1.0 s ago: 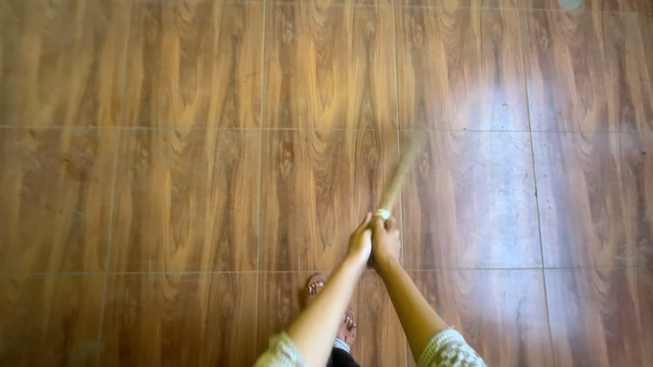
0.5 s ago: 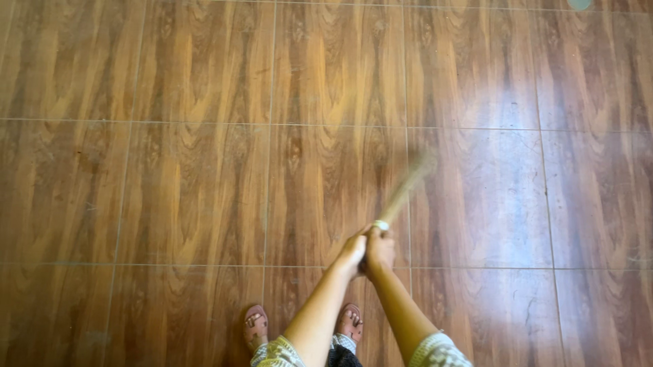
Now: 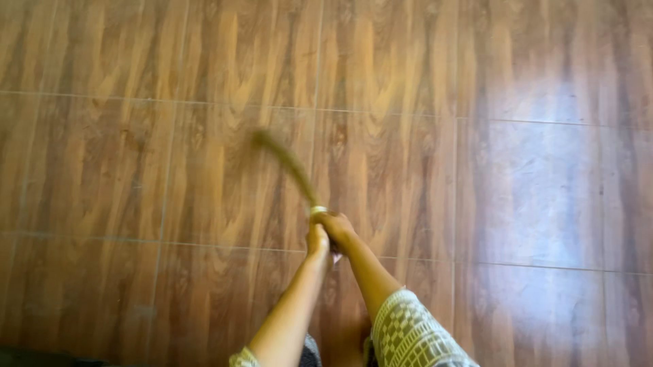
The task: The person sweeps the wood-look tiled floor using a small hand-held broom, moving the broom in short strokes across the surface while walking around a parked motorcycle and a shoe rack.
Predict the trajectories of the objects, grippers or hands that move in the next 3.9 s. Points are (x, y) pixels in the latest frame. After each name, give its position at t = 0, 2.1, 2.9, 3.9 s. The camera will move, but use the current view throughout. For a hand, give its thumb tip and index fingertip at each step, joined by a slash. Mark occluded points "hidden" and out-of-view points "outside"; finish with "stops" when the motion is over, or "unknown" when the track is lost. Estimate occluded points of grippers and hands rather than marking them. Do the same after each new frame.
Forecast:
small straw hand broom: (307, 188) (301, 143) (200, 129) (133, 177)
left hand: (325, 241)/(315, 232) (276, 177)/(285, 179) (166, 174)/(185, 175) (145, 208)/(161, 205)
right hand: (314, 224)/(316, 224) (268, 166)/(277, 173) (165, 166)/(188, 170) (128, 208)/(136, 213)

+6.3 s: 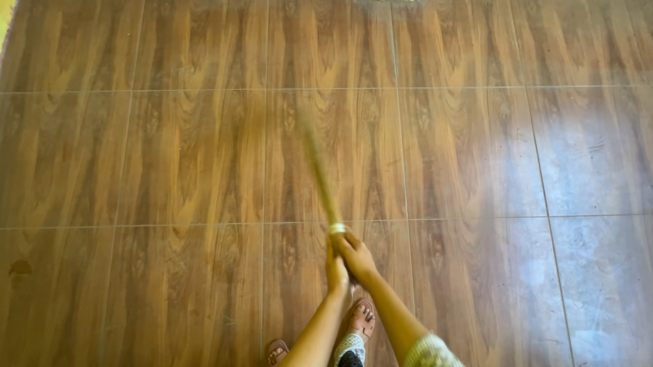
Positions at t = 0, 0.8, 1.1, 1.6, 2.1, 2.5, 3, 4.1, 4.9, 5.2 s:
small straw hand broom: (328, 196) (355, 168) (412, 158) (400, 140) (487, 103) (564, 108) (588, 202) (218, 237) (326, 179) (347, 181)
left hand: (336, 242)/(346, 234) (364, 202)/(375, 200) (387, 195)/(386, 185) (371, 160)/(383, 164) (460, 132)/(458, 124) (528, 127)/(523, 119) (538, 190)/(543, 190) (233, 204)/(227, 211) (342, 143)/(343, 157) (335, 155)/(343, 165)
right hand: (345, 237)/(352, 230) (369, 196)/(363, 198) (394, 188)/(392, 189) (380, 158)/(382, 168) (473, 121)/(458, 126) (545, 117)/(527, 118) (558, 193)/(545, 185) (234, 210)/(238, 210) (344, 143)/(335, 156) (347, 152)/(346, 167)

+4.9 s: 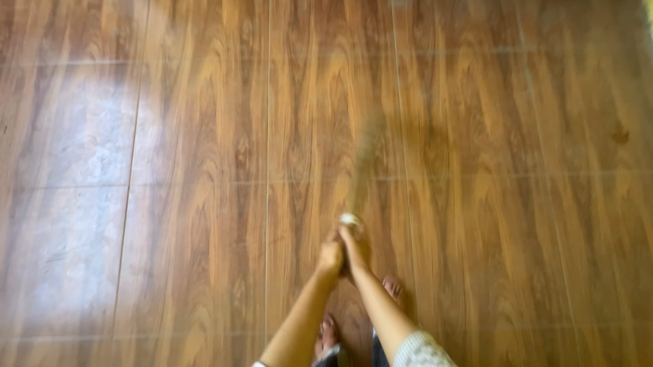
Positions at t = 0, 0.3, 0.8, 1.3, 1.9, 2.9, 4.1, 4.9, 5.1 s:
small straw hand broom: (356, 196) (334, 196) (318, 217) (366, 217) (352, 247) (202, 247) (341, 166) (334, 111) (406, 115)
left hand: (338, 236)/(336, 226) (346, 224)/(336, 219) (300, 245)/(300, 238) (323, 249)/(326, 237) (328, 279)/(326, 264) (243, 282)/(230, 271) (349, 200)/(348, 197) (353, 143)/(340, 141) (370, 143)/(373, 141)
right hand: (340, 227)/(347, 219) (335, 221)/(334, 211) (297, 243)/(302, 243) (328, 244)/(338, 242) (328, 280)/(330, 278) (228, 286)/(232, 280) (342, 195)/(338, 191) (349, 138)/(346, 137) (376, 133)/(392, 132)

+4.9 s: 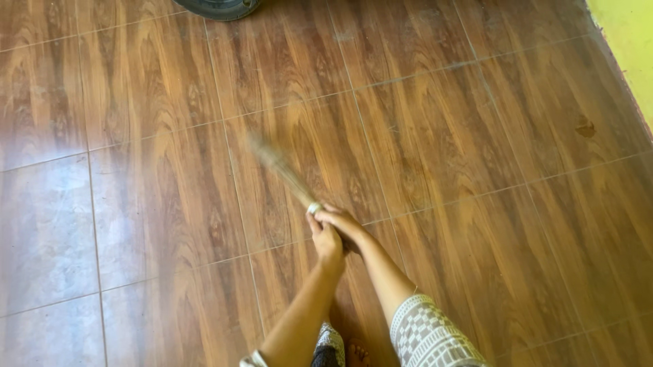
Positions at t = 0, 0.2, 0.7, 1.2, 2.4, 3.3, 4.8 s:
small straw hand broom: (299, 189) (375, 174) (332, 157) (373, 138) (403, 81) (317, 50) (252, 58)
left hand: (326, 219)/(312, 214) (343, 209)/(347, 203) (351, 193)/(337, 186) (402, 169)/(391, 167) (393, 109)/(396, 107) (352, 75)/(341, 80) (244, 89)/(241, 85)
right hand: (320, 218)/(317, 212) (347, 203)/(364, 195) (350, 184)/(346, 177) (398, 160)/(391, 157) (394, 94)/(392, 98) (344, 64)/(342, 63) (244, 86)/(255, 85)

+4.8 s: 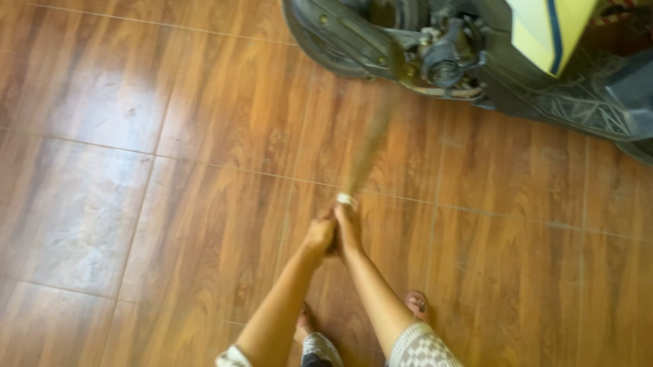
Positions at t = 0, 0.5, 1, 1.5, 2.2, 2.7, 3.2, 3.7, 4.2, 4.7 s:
small straw hand broom: (356, 175) (274, 165) (268, 155) (311, 140) (215, 122) (228, 157) (223, 164) (167, 154) (114, 118) (166, 97)
left hand: (336, 212)/(333, 197) (289, 199)/(276, 190) (294, 181)/(286, 176) (303, 167)/(305, 161) (236, 156)/(229, 154) (215, 183)/(226, 189) (184, 187)/(197, 181) (142, 188)/(151, 178) (122, 159)/(123, 154) (178, 122)/(178, 123)
right hand: (337, 205)/(345, 194) (284, 192)/(286, 181) (291, 179)/(289, 176) (303, 158)/(306, 155) (227, 147)/(237, 141) (215, 173)/(219, 177) (183, 177)/(202, 176) (135, 173)/(157, 170) (117, 149)/(129, 142) (192, 124)/(205, 118)

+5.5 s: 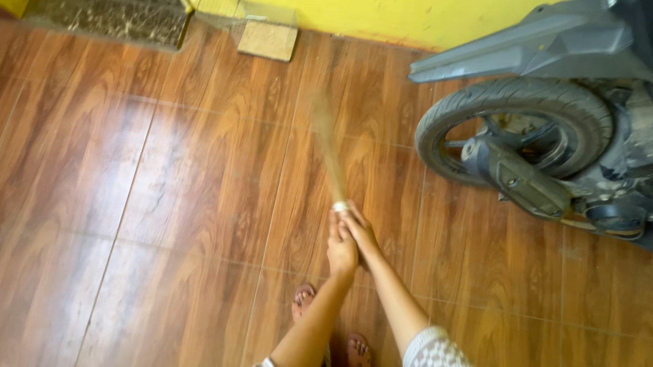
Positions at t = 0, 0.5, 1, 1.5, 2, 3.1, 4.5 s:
small straw hand broom: (336, 181) (297, 171) (316, 154) (346, 129) (371, 96) (399, 65) (331, 74)
left hand: (342, 226)/(332, 217) (326, 208)/(315, 201) (335, 185)/(325, 183) (354, 151)/(349, 158) (369, 112)/(367, 118) (411, 81)/(401, 87) (346, 83)/(356, 72)
right hand: (346, 216)/(349, 206) (321, 198)/(325, 186) (332, 181)/(333, 175) (353, 146)/(352, 143) (370, 113)/(365, 115) (409, 91)/(409, 89) (346, 96)/(346, 98)

